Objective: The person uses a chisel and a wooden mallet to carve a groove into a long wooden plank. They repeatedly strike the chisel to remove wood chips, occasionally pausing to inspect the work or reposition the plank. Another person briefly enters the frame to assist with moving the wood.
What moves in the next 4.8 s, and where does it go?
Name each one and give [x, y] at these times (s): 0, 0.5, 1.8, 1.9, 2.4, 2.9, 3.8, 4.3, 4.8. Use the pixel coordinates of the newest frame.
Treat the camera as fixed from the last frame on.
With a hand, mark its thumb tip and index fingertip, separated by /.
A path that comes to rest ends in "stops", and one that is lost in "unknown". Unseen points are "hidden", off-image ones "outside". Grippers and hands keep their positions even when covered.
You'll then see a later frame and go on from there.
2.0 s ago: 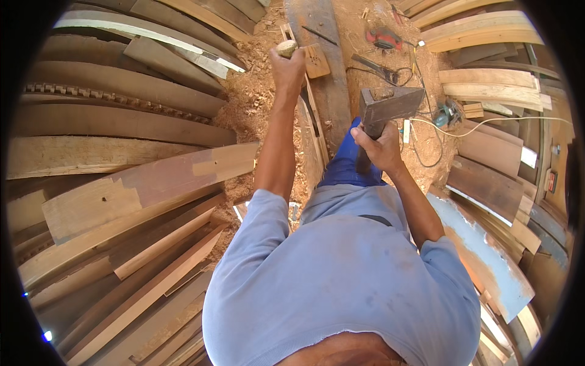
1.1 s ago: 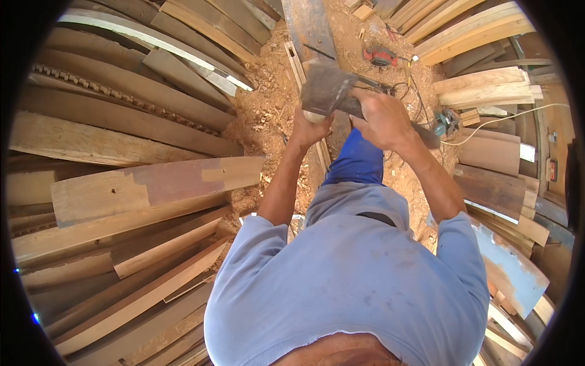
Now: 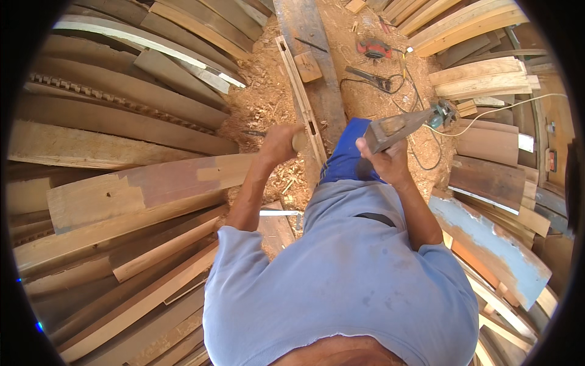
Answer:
dark metal hatchet used as a mallet: [391, 134] [388, 117] [341, 100] [342, 101] [346, 103] [353, 107] [337, 101] [398, 81] [400, 121]
chisel with light wooden handle: [285, 139] [281, 147] [266, 156] stops
dark wide-bladed chisel: [281, 138] [281, 138] [281, 138] [281, 138] [281, 138] [281, 138] [268, 129] [306, 153] [302, 163]
left hand: [299, 144]/[301, 136] [293, 175]/[292, 158] [295, 154]/[285, 155] [296, 151]/[289, 151] [299, 145]/[291, 145] [278, 152]/[273, 149] [276, 127]/[264, 126] [313, 151]/[301, 148] [312, 155]/[301, 153]
right hand: [359, 139]/[367, 146] [361, 127]/[366, 127] [341, 116]/[347, 112] [341, 116]/[347, 111] [344, 119]/[350, 116] [353, 123]/[359, 119] [341, 117]/[349, 114] [385, 102]/[388, 104] [375, 145]/[380, 137]

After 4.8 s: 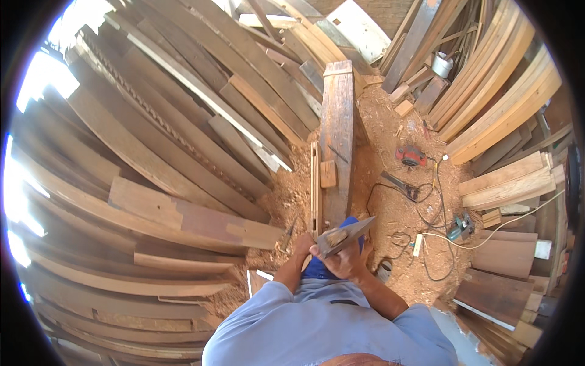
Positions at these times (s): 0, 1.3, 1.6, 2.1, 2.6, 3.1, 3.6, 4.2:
dark metal hatchet used as a mallet: [342, 238] [356, 231] [354, 220] [329, 201] [314, 215] [328, 199] [317, 208] [327, 207]
dark wide-bladed chisel: [307, 249] [314, 197] [317, 204] [311, 214] [302, 222] [311, 206] [310, 220] [289, 203]
left hand: [318, 245]/[311, 242] [326, 197]/[320, 195] [327, 206]/[323, 202] [322, 217]/[322, 209] [315, 222]/[316, 208] [322, 209]/[318, 204] [321, 219]/[320, 208] [302, 198]/[296, 200]
right hand: [313, 250]/[323, 246] [321, 234]/[332, 233] [320, 222]/[328, 221] [321, 221]/[328, 211] [317, 231]/[324, 225] [307, 212]/[317, 201] [320, 225]/[327, 214] [308, 225]/[315, 217]

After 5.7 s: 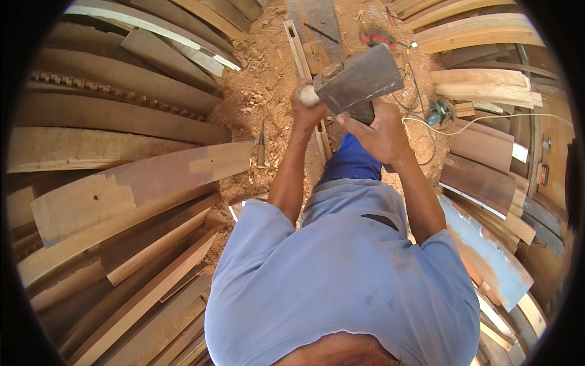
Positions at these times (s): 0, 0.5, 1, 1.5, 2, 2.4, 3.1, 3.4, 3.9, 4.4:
dark metal hatchet used as a mallet: [358, 84] [353, 96] [392, 132] [393, 118] [348, 68] [360, 89] [342, 102] [350, 102] [353, 101] [347, 103]
chisel with light wooden handle: [261, 145] [261, 145] [261, 145] [261, 145] [261, 145] [261, 145] [261, 145] [261, 145] [266, 151] [268, 132]
dark wide-bladed chisel: [309, 95] [316, 110] [288, 83] [274, 140] [288, 156] stops
long grooved plank with mortises: [321, 133] [321, 133] [321, 133] [321, 133] [321, 133] [320, 116] [318, 123] [323, 125] stops
left hand: [327, 89]/[321, 86] [335, 103]/[327, 93] [312, 74]/[296, 75] [295, 159]/[304, 150] [317, 131]/[304, 128] [327, 136]/[312, 125] [316, 131]/[293, 129] [280, 151]/[272, 148] [278, 167]/[272, 160] [280, 124]/[270, 122]
right hand: [345, 116]/[349, 95] [343, 125]/[346, 106] [359, 146]/[362, 136] [362, 135]/[364, 137] [343, 94]/[344, 88] [362, 113]/[362, 105] [351, 120]/[351, 109] [354, 120]/[356, 110] stops

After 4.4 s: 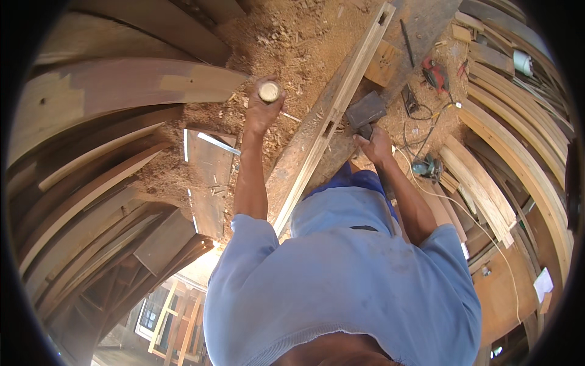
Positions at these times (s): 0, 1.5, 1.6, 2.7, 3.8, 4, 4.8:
dark metal hatchet used as a mallet: [367, 115] [438, 153] [446, 158] [502, 240] [416, 146] [451, 156] [386, 109]
chisel with light wooden handle: [269, 92] [323, 101] [322, 110] [309, 72] [337, 85] [368, 40] [380, 110]
left hand: [288, 94]/[279, 83] [349, 143]/[348, 134] [346, 149]/[345, 143] [358, 122]/[340, 119] [386, 125]/[385, 105] [401, 83]/[399, 62] [394, 179]/[401, 159]
right hand: [358, 139]/[366, 128] [406, 185]/[416, 161] [410, 187]/[419, 163] [449, 244]/[454, 229] [415, 167]/[424, 146] [412, 182]/[415, 162] [381, 137]/[378, 127]

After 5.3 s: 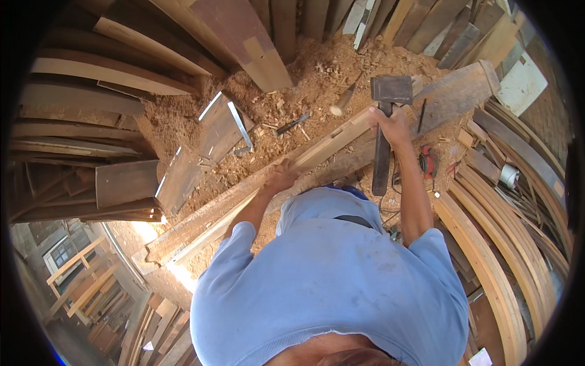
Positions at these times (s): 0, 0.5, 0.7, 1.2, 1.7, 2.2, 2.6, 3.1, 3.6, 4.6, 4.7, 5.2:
dark metal hatchet used as a mallet: [389, 96] [385, 125] [391, 129] [374, 116] [368, 132] [372, 134] [377, 148] [369, 134] [369, 134] [369, 134] [369, 134] [370, 128]
long grooved plank with mortises: [320, 150] [331, 158] [330, 158] [326, 154] [303, 134] [304, 137] [308, 137] [272, 185] [214, 280] [214, 306] [214, 301] [249, 256]
left hand: [303, 174]/[291, 164] [313, 160]/[322, 175] [315, 158]/[324, 181] [308, 159]/[319, 179] [295, 169]/[286, 156] [294, 168]/[288, 150] [299, 177]/[292, 151] [294, 207]/[264, 190] [251, 263]/[218, 276] [243, 287]/[219, 294] [244, 283]/[220, 289] [269, 251]/[242, 242]
right hand: [373, 112]/[375, 112] [390, 146]/[394, 138] [385, 141]/[390, 134] [367, 128]/[376, 123] [359, 145]/[365, 146] [375, 154]/[380, 144] [359, 137]/[361, 126] [341, 172]/[340, 161] [327, 202]/[326, 193] [297, 234]/[294, 224] [299, 222]/[295, 211] [373, 162]/[385, 140]

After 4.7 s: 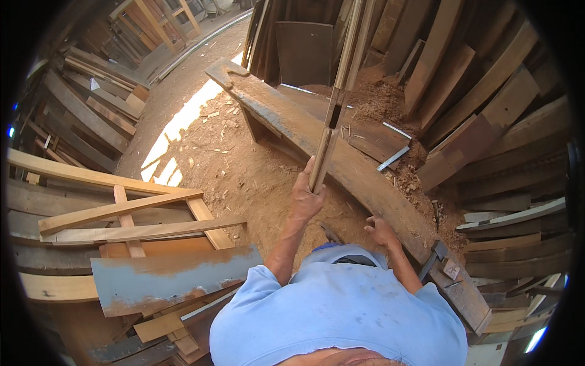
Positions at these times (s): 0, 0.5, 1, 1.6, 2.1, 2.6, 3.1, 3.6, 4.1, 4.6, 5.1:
dark metal hatchet used as a mallet: [437, 253] [437, 253] [437, 258] [438, 270] [432, 271] [438, 270] [433, 269] [435, 268] [428, 270] [451, 263] [436, 270]
chisel with light wooden handle: [436, 211] [436, 211] [436, 211] [436, 211] [436, 211] [430, 212] [439, 226] [438, 205] [413, 212] [417, 209] [419, 218]
long grooved plank with mortises: [324, 151] [409, 186] [428, 206] [413, 216] [436, 230] stops
small wooden block: [451, 269] [451, 269] [451, 269] [457, 277] [453, 281] [453, 281] [454, 279] [460, 278] stops
left hand: [323, 186]/[312, 158] [369, 205]/[383, 178] [385, 203]/[399, 195] [379, 210]/[392, 209] [422, 205]/[427, 203] [422, 208]/[424, 209] [435, 233]/[437, 232] [433, 214]/[437, 207] [406, 216]/[408, 210] [408, 219]/[412, 212] [412, 222]/[414, 218]
right hand: [368, 228]/[371, 221] [413, 269]/[430, 269] [414, 277]/[416, 278] [411, 272]/[409, 278] [420, 261]/[418, 278] [421, 257]/[418, 274] [419, 257]/[416, 274] [421, 259]/[419, 275] [412, 264]/[408, 270] [454, 240]/[458, 245] [439, 249]/[435, 251]

